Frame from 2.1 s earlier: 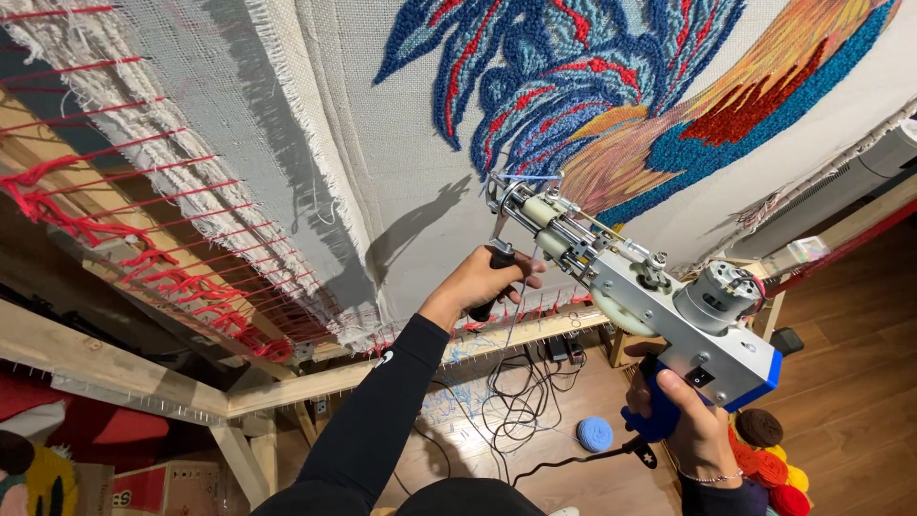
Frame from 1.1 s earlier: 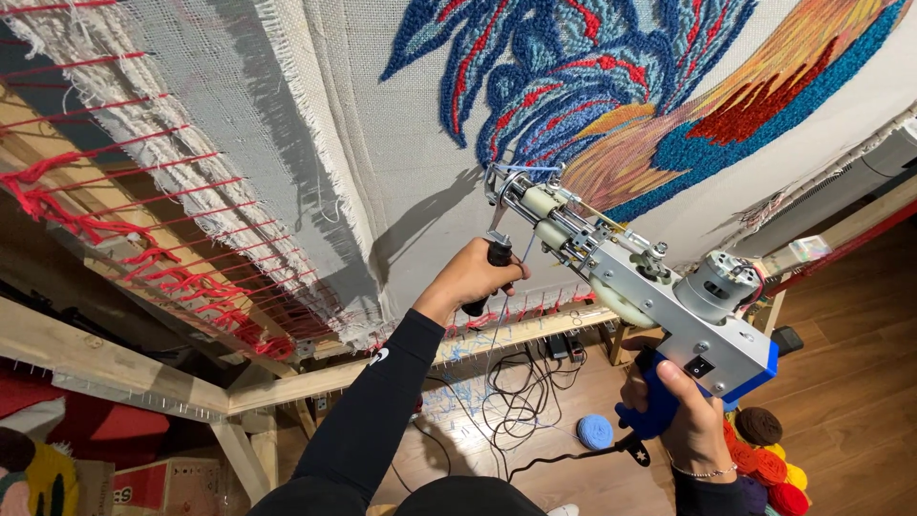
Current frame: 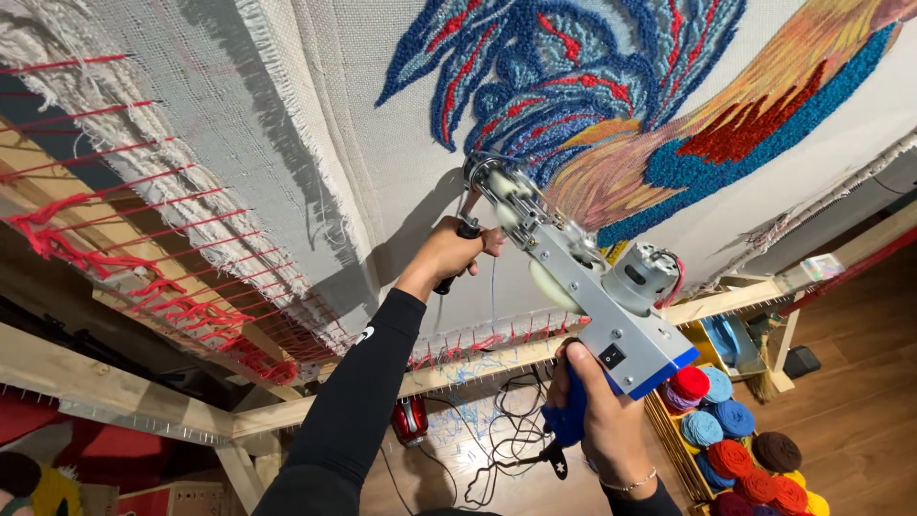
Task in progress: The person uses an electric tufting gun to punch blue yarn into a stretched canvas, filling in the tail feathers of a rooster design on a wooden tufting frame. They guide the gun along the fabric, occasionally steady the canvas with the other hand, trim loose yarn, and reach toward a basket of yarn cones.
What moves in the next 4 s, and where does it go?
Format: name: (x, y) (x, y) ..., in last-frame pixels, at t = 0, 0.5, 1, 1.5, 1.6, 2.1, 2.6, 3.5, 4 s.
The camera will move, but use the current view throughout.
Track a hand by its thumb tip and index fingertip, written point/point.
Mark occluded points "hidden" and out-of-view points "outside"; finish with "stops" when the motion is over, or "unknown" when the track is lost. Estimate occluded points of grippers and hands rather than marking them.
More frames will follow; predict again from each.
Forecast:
silver and blue electric tufting gun: (585, 284) (579, 283) (573, 280) (566, 282) (569, 282) (607, 295) (699, 321) (693, 328) (680, 329)
left hand: (502, 231)/(498, 242) (500, 231)/(497, 244) (516, 228)/(500, 248) (508, 231)/(504, 231) (507, 229)/(501, 230) (531, 252)/(510, 246) (583, 270)/(583, 278) (486, 193)/(474, 188) (482, 204)/(475, 205)
right hand: (574, 349)/(566, 357) (567, 351)/(564, 357) (568, 365)/(577, 351) (569, 369)/(574, 352) (570, 369)/(575, 348) (602, 380)/(608, 351) (722, 420)/(684, 382) (712, 420)/(676, 388) (701, 416)/(667, 388)

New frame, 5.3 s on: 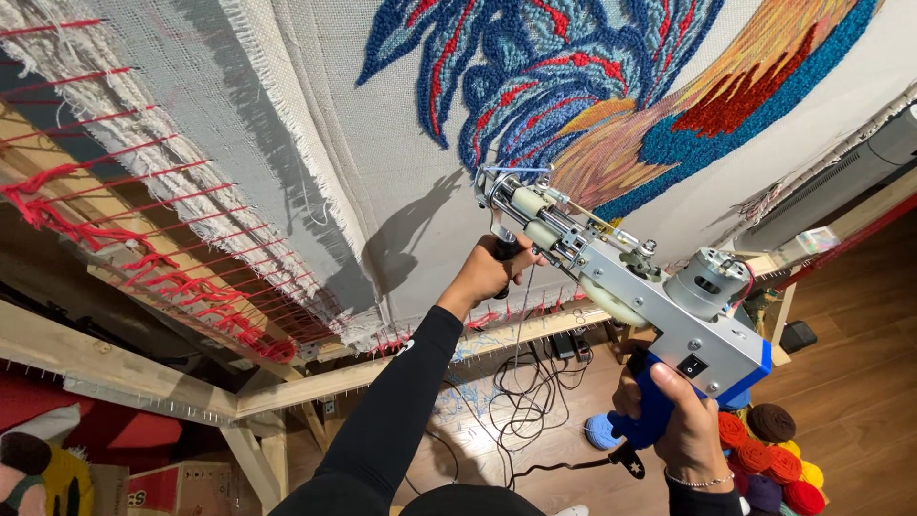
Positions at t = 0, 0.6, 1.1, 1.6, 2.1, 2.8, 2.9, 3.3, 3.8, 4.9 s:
silver and blue electric tufting gun: (638, 291) (636, 288) (611, 275) (574, 264) (579, 265) (661, 291) (665, 293) (637, 289) (642, 284) (568, 248)
left hand: (534, 252)/(535, 255) (535, 260)/(527, 265) (527, 247)/(518, 246) (495, 220)/(492, 215) (505, 216)/(487, 228) (549, 239)/(547, 248) (552, 243)/(549, 245) (536, 249)/(530, 263) (534, 243)/(531, 255) (517, 208)/(515, 217)
right hand: (660, 369)/(632, 353) (654, 363)/(617, 345) (628, 349)/(592, 337) (567, 329)/(548, 333) (575, 330)/(565, 333) (672, 380)/(646, 357) (676, 382)/(646, 357) (653, 370)/(633, 364) (659, 365)/(632, 354) (584, 343)/(591, 315)

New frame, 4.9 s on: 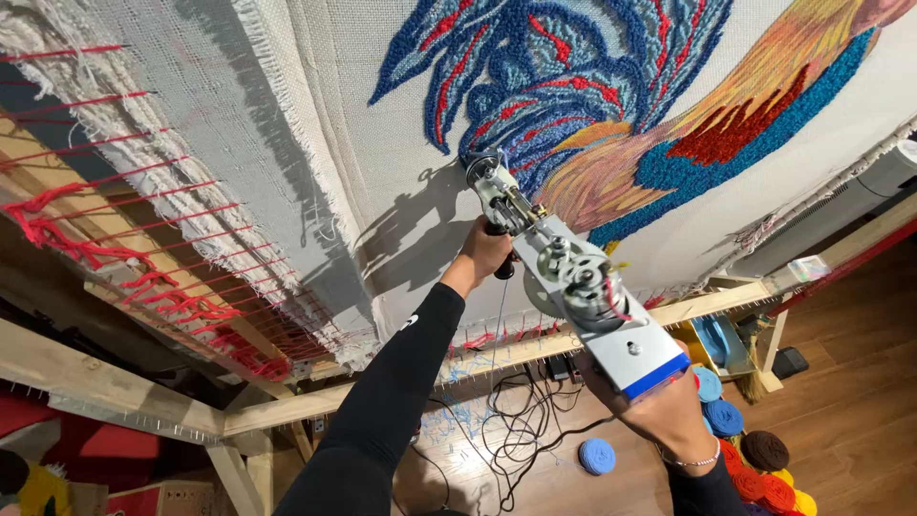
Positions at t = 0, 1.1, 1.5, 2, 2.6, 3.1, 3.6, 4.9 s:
silver and blue electric tufting gun: (566, 272) (585, 283) (586, 282) (579, 281) (663, 307) (695, 322) (688, 321) (622, 290)
left hand: (515, 229)/(513, 238) (513, 235)/(498, 249) (507, 233)/(495, 244) (506, 226)/(504, 236) (551, 260)/(545, 267) (510, 209)/(497, 198) (465, 186)/(463, 180) (531, 254)/(521, 254)
right hand: (583, 371)/(590, 342) (582, 359)/(562, 361) (574, 359)/(565, 356) (566, 374)/(567, 370) (674, 403)/(643, 367) (708, 424)/(667, 382) (702, 424)/(660, 382) (638, 373)/(624, 364)

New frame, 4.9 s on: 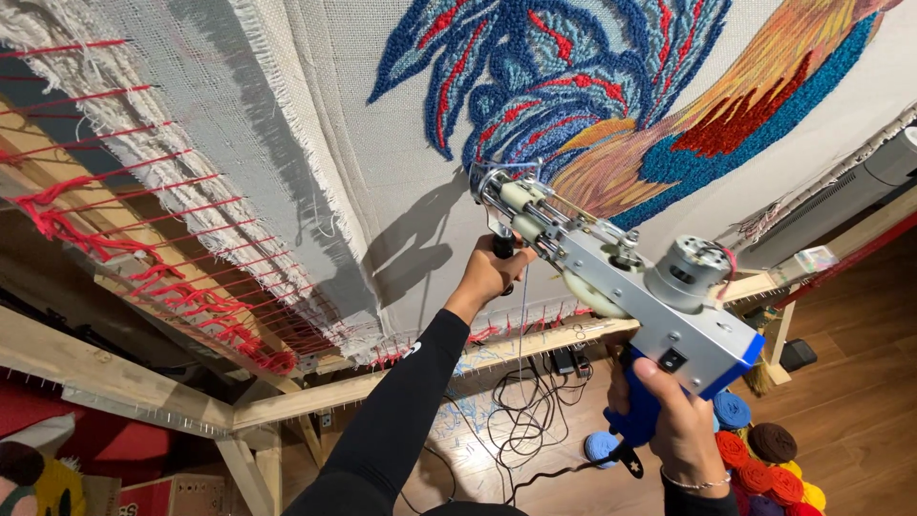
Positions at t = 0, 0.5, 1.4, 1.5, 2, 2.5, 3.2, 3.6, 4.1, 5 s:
silver and blue electric tufting gun: (626, 284) (567, 268) (660, 295) (670, 300) (674, 302) (669, 310) (650, 300) (637, 288) (577, 277) (610, 285)
left hand: (536, 249)/(525, 249) (504, 219)/(505, 233) (550, 250)/(548, 258) (561, 256)/(555, 257) (555, 251)/(560, 251) (552, 261)/(554, 268) (549, 265)/(540, 275) (535, 255)/(536, 261) (512, 235)/(502, 228) (522, 242)/(519, 245)
right hand: (643, 365)/(629, 357) (575, 356)/(583, 338) (682, 387)/(648, 353) (691, 389)/(652, 356) (699, 395)/(655, 359) (692, 397)/(649, 367) (675, 382)/(634, 358) (656, 372)/(632, 355) (573, 364)/(571, 354) (623, 373)/(595, 354)

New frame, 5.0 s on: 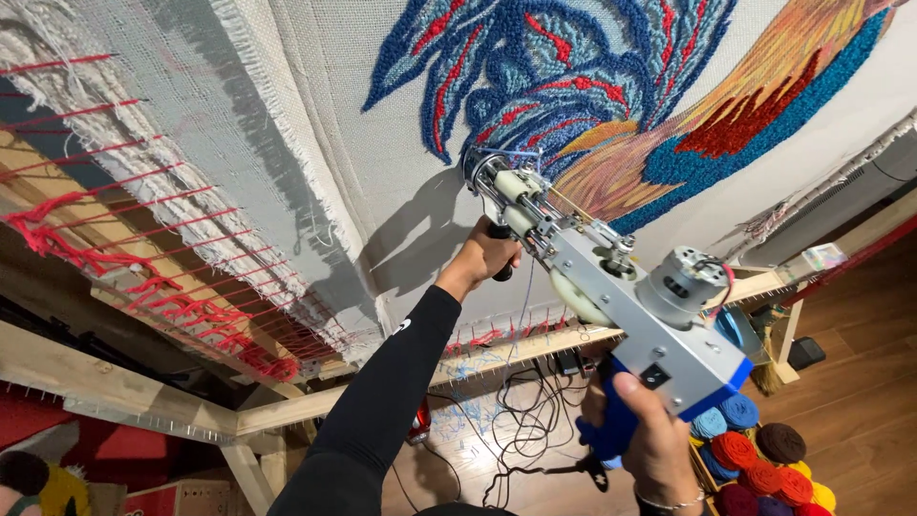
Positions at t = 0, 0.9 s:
silver and blue electric tufting gun: (609, 287) (688, 312)
left hand: (520, 242)/(517, 246) (468, 169)/(493, 175)
right hand: (622, 378)/(594, 357) (712, 410)/(653, 375)

